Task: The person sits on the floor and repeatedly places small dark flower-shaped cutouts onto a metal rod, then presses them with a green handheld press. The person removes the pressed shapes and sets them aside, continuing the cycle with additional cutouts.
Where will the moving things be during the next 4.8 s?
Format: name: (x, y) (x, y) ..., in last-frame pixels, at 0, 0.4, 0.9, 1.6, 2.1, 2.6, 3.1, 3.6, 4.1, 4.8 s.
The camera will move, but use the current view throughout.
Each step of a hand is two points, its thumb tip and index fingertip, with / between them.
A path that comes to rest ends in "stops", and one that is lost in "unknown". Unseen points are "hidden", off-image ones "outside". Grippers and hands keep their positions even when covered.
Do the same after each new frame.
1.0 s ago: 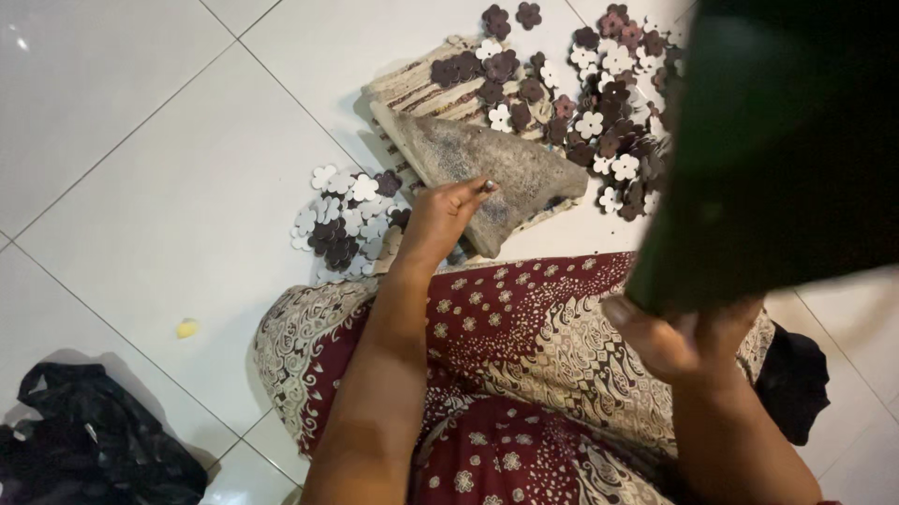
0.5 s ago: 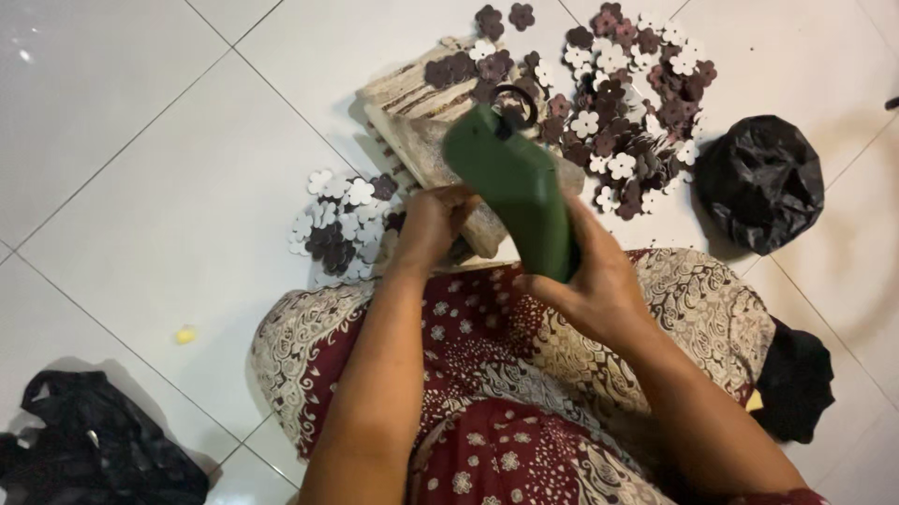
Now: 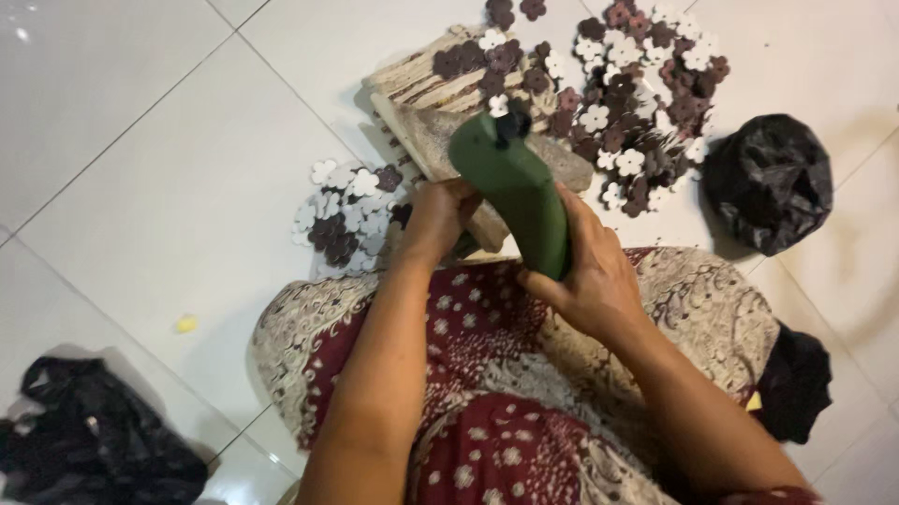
green plastic shoe last: (517, 189) (776, 135) (527, 144) (527, 132) stops
thin metal punch rod: (489, 181) (490, 180) (472, 178) (488, 167) (436, 141) (480, 176) (434, 141) (358, 126) (363, 122) (425, 133)
dark brown flower cutout: hidden hidden hidden (508, 176) (493, 194) (499, 195) (534, 175) hidden hidden hidden
left hand: (478, 194)/(485, 190) (489, 190)/(495, 177) (477, 185)/(478, 178) (491, 173)/(493, 159) (444, 138)/(450, 131) (489, 185)/(494, 179) (450, 147)/(455, 137) (377, 120)/(375, 106) (375, 115)/(373, 101) (432, 130)/(436, 118)
right hand: (533, 282)/(565, 187) (578, 292)/(672, 201) (517, 231)/(563, 151) (509, 187)/(520, 165) (511, 196)/(515, 176) (515, 200)/(523, 177) (552, 178)/(560, 160) (411, 246)/(398, 220) (413, 245)/(412, 227) (497, 183)/(497, 172)

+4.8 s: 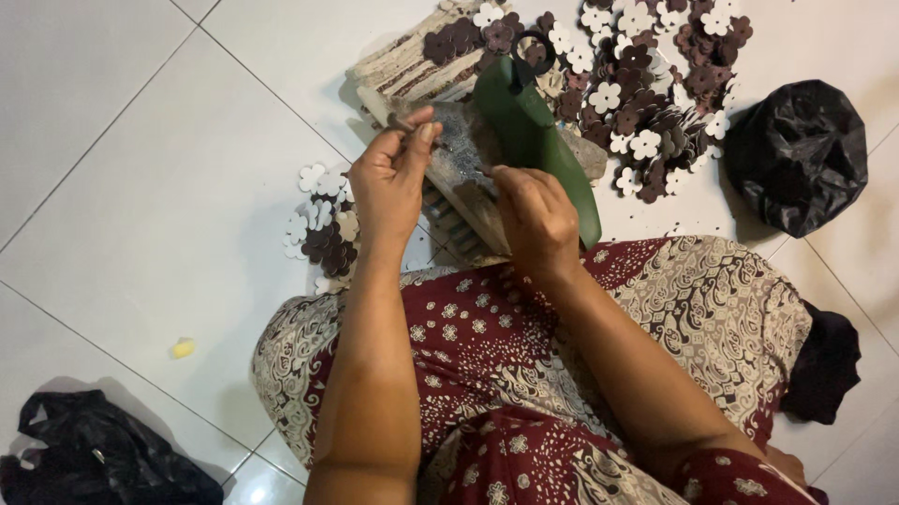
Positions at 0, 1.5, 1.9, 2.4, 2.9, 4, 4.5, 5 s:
green plastic shoe last: (537, 147) (565, 131) (563, 131) (543, 206) (795, 155) (551, 187) (692, 193) (827, 128)
thin metal punch rod: (419, 132) (486, 173) (499, 190) (505, 186) (510, 184) hidden (510, 184) (511, 184)
left hand: (426, 128)/(429, 114) (494, 186)/(500, 176) (504, 198)/(508, 183) (498, 201)/(505, 184) (506, 195)/(513, 185) (499, 194)/(511, 178) (507, 195)/(514, 180) (507, 196)/(513, 175)
right hand: (502, 183)/(501, 171) (548, 209)/(608, 138) (546, 207)/(607, 133) (554, 306)/(599, 206) (610, 324)/(664, 249) (555, 290)/(600, 188) (577, 294)/(592, 260) (626, 313)/(662, 255)

